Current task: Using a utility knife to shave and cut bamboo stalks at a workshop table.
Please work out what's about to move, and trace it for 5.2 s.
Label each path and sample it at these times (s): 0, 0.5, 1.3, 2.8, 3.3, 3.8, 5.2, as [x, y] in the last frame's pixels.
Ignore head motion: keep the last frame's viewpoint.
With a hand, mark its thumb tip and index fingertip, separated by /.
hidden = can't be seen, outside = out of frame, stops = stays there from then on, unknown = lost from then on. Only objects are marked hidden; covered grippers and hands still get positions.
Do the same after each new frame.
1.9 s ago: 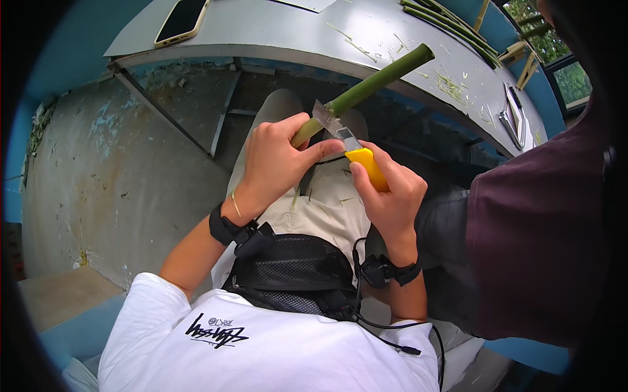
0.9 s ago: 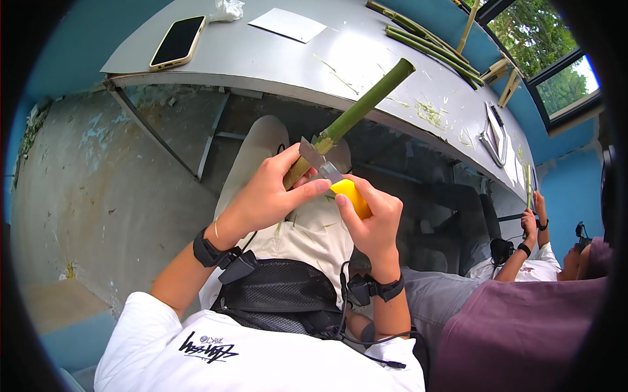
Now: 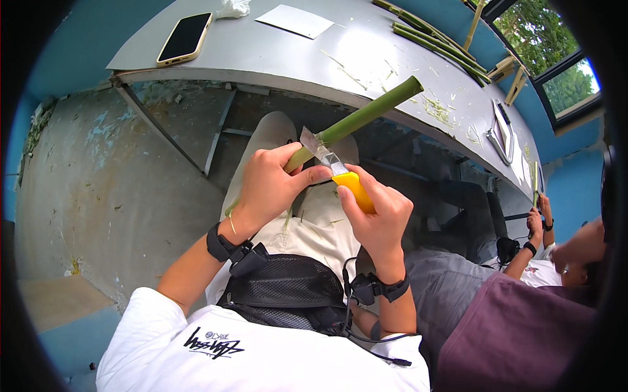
green bamboo stalk: [314, 147] [307, 139] [319, 152] [309, 150] [338, 159] [357, 165] [349, 128]
yellow utility knife: [342, 175] [366, 169] [340, 186] [353, 176] [365, 173] [375, 163] [338, 192]
left hand: [330, 171]/[294, 173] [304, 158]/[305, 144] [325, 183]/[322, 162] [316, 177]/[308, 169] [314, 168]/[333, 160] [333, 196]/[348, 173] [324, 196]/[318, 171]
right hand: [343, 187]/[352, 167] [360, 182]/[367, 168] [339, 199]/[342, 177] [349, 189]/[358, 173] [358, 187]/[363, 175] [354, 181]/[362, 164] [341, 208]/[341, 181]

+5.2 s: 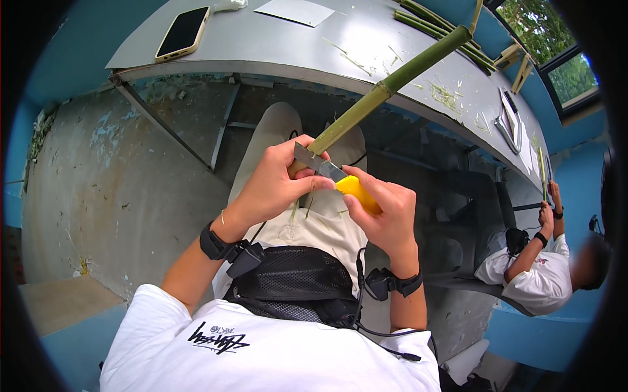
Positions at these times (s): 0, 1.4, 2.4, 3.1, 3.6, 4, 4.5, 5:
green bamboo stalk: [353, 116] [337, 116] [358, 113] [352, 106] [354, 108] [348, 98] [354, 101] [356, 106]
yellow utility knife: [344, 181] [371, 168] [343, 185] [339, 187] [350, 184] [347, 189] [343, 186] [340, 182]
left hand: [330, 185]/[324, 160] [317, 163]/[310, 149] [313, 174]/[326, 144] [323, 190]/[327, 163] [323, 178]/[338, 162] [322, 180]/[335, 160] [328, 180]/[333, 166] [329, 181]/[325, 171]
right hand: [348, 197]/[347, 169] [366, 185]/[374, 163] [344, 198]/[348, 182] [343, 200]/[343, 182] [354, 198]/[355, 179] [352, 202]/[352, 182] [348, 199]/[348, 179] [343, 197]/[344, 178]

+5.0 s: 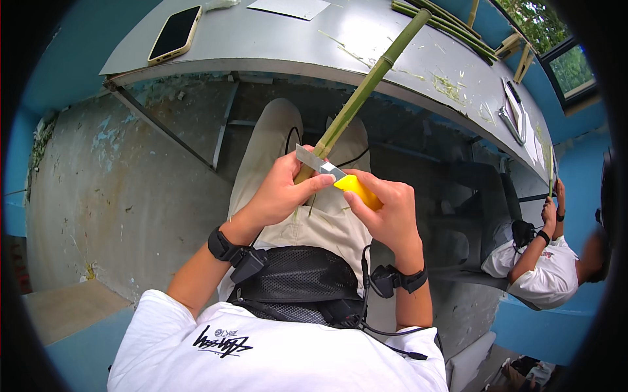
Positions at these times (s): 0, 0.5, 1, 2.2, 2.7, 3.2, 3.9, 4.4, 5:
yellow utility knife: [343, 179] [345, 176] [345, 171] [341, 164] [339, 161] [344, 160] [343, 158] stops
left hand: [332, 178]/[328, 168] [332, 173]/[325, 166] [330, 170]/[320, 164] [330, 162]/[317, 164] [318, 157]/[307, 155] [323, 157]/[318, 158] [328, 149]/[320, 154] [326, 148]/[309, 156] [315, 146]/[313, 146]
right hand: [346, 194]/[347, 174] [347, 190]/[349, 168] [348, 186]/[349, 164] [342, 181]/[346, 157] [341, 176]/[347, 154] [344, 174]/[350, 153] [344, 172]/[350, 151] stops

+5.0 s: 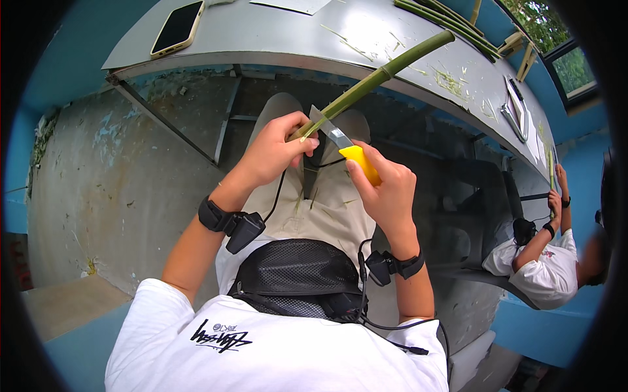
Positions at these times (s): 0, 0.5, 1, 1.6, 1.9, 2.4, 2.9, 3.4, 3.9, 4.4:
green bamboo stalk: [364, 87] [368, 87] [365, 83] [368, 86] [364, 85] [357, 103] [364, 94] [354, 63] [360, 63] [370, 66]
yellow utility knife: [348, 149] [356, 148] [355, 150] [360, 151] [358, 150] [399, 136] [399, 140] [354, 158] stops
left hand: [317, 139]/[314, 139] [335, 137]/[331, 135] [336, 138]/[322, 137] [337, 138]/[304, 142] [332, 142]/[301, 146] [312, 145]/[303, 145] [320, 151]/[332, 133] [324, 141]/[337, 112] [331, 143]/[337, 124] [330, 145]/[327, 137]
right hand: [349, 163]/[355, 144] [355, 162]/[361, 143] [356, 164]/[362, 142] [360, 167]/[366, 140] [357, 166]/[364, 139] [390, 150]/[399, 131] [395, 155]/[401, 135] [355, 173]/[357, 153] [356, 171]/[359, 146] [358, 172]/[361, 145]

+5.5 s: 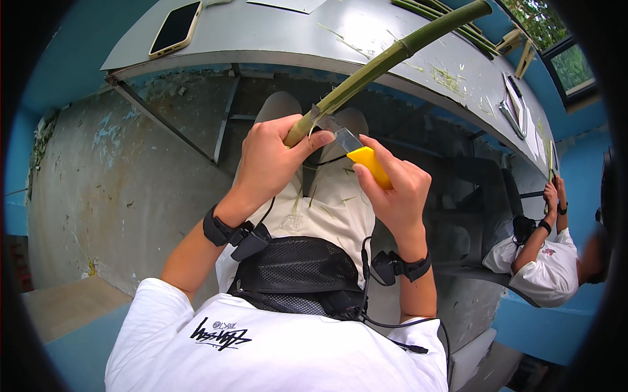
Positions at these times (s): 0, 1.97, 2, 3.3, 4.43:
green bamboo stalk: [371, 72] [361, 78] [361, 78] [356, 88] [350, 82]
left hand: [329, 136]/[309, 141] [337, 145]/[324, 136] [337, 144]/[324, 136] [331, 146]/[323, 132] [329, 139]/[336, 114]

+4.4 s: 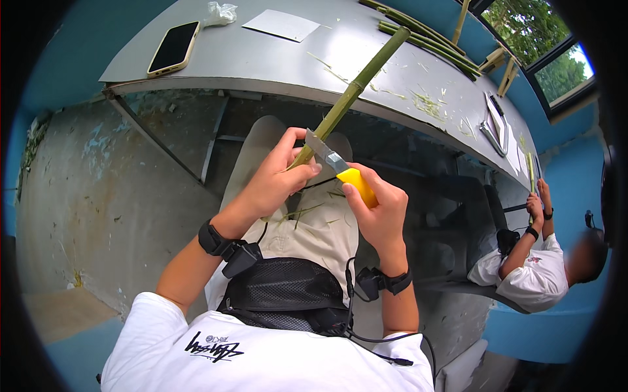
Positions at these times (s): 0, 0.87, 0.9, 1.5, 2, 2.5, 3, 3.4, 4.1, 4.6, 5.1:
green bamboo stalk: [337, 111] [338, 104] [338, 104] [338, 113] [347, 105] [355, 104] [357, 117] [349, 120] [333, 115] [342, 123] [335, 124]
left hand: [315, 166]/[322, 142] [328, 171]/[321, 160] [328, 170]/[320, 162] [329, 178]/[306, 171] [316, 165]/[325, 139] [324, 178]/[326, 154] [325, 177]/[310, 170] [319, 177]/[302, 167] [322, 172]/[311, 165] [321, 173]/[302, 170] [326, 171]/[300, 179]

